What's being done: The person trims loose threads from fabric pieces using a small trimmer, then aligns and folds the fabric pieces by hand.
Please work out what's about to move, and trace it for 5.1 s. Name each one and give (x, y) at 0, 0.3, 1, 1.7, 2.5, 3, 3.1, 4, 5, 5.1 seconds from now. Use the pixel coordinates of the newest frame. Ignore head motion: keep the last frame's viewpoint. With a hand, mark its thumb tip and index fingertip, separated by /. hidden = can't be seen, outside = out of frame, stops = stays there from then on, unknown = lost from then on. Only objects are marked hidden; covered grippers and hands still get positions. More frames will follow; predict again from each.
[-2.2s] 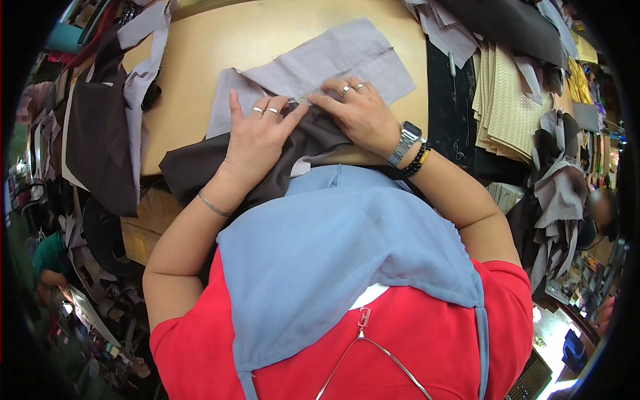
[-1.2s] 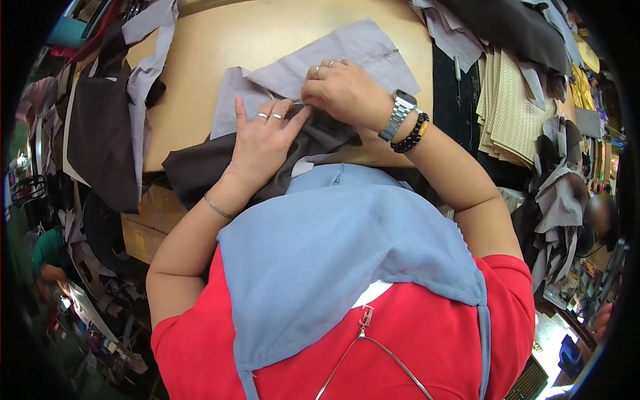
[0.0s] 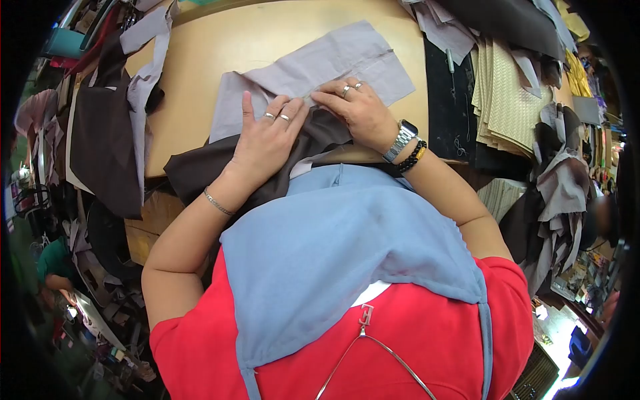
light grey and dark brown zippered fabric piece: (303, 102) (306, 103) (313, 95) (324, 87) (320, 85) (311, 90) (310, 91) (308, 90) (282, 107) (280, 106)
left hand: (289, 126)/(302, 103) (290, 124)/(302, 104) (315, 123)/(316, 95) (347, 117)/(347, 84) (347, 119)/(346, 88) (312, 134)/(311, 101) (312, 134)/(312, 101) (328, 124)/(331, 103) (271, 99)/(280, 97) (265, 96)/(279, 98)
right hand: (330, 108)/(317, 96) (332, 107)/(318, 94) (345, 110)/(338, 83) (357, 96)/(363, 69) (356, 101)/(358, 66) (335, 115)/(336, 81) (326, 125)/(320, 91) (373, 89)/(380, 59) (295, 103)/(303, 76) (292, 109)/(293, 88)

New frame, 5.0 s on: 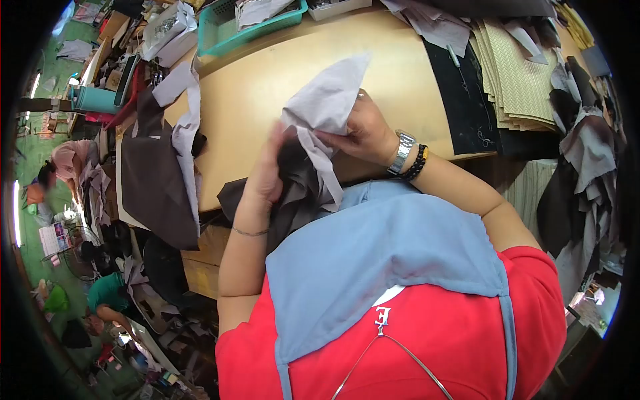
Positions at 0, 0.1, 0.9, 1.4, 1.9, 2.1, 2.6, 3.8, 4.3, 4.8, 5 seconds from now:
left hand: (297, 130)/(306, 127) (292, 129)/(306, 128) (309, 150)/(303, 135) (316, 149)/(300, 123) (322, 149)/(313, 129) (323, 149)/(315, 128) (324, 150)/(317, 133) (326, 149)/(322, 134) (324, 147)/(319, 133) (321, 145)/(317, 133) unknown
right hand: (318, 130)/(320, 106) (317, 135)/(315, 117) (321, 138)/(311, 114) (326, 140)/(317, 110) (327, 145)/(319, 107) (329, 148)/(320, 110) (328, 150)/(315, 116) stops

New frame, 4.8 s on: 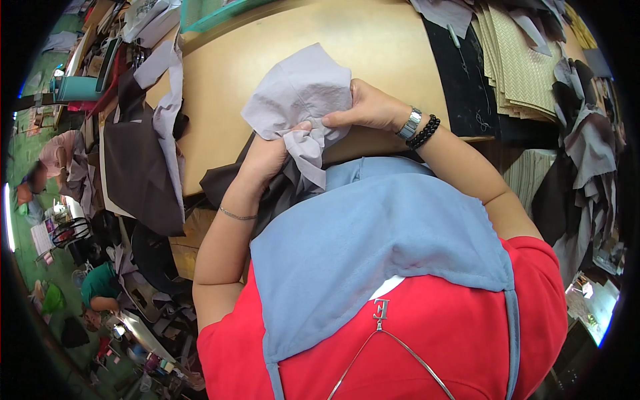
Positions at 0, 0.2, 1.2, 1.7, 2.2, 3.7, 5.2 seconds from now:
light grey and dark brown zippered fabric piece: (296, 120) (297, 119) (297, 122) (295, 121) (297, 120) (299, 116) (295, 60)
right hand: (322, 124)/(310, 96) (317, 125)/(305, 96) (313, 122)/(305, 101) (312, 120)/(305, 107) (313, 102)/(309, 107) (323, 106)/(314, 109) (415, 3)/outside

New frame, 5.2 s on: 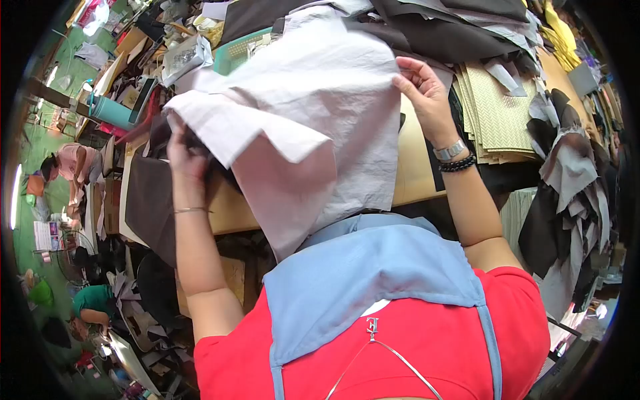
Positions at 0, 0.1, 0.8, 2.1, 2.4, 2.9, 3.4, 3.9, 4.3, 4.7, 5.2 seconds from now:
light grey and dark brown zippered fabric piece: (305, 130) (305, 142) (325, 135) (284, 142) (286, 144) (292, 144) (304, 143) (292, 157) (285, 163) (302, 153) (304, 137)
left hand: (173, 123)/(185, 112) (198, 134)/(216, 124) (215, 114)/(236, 113) (203, 113)/(216, 103) (206, 113)/(218, 103) (200, 118)/(216, 107) (302, 153)/(286, 117) (180, 122)/(182, 117) (172, 184)/(166, 162) (315, 213)/(311, 193) (290, 153)/(288, 153)
right hand: (394, 80)/(393, 62) (384, 100)/(384, 86) (416, 119)/(414, 98) (324, 215)/(310, 219) (319, 216)/(310, 218) (317, 204)/(307, 195) (336, 131)/(335, 115) (374, 155)/(377, 129) (367, 141)/(368, 124) (355, 184)/(361, 178) (336, 215)/(326, 192)

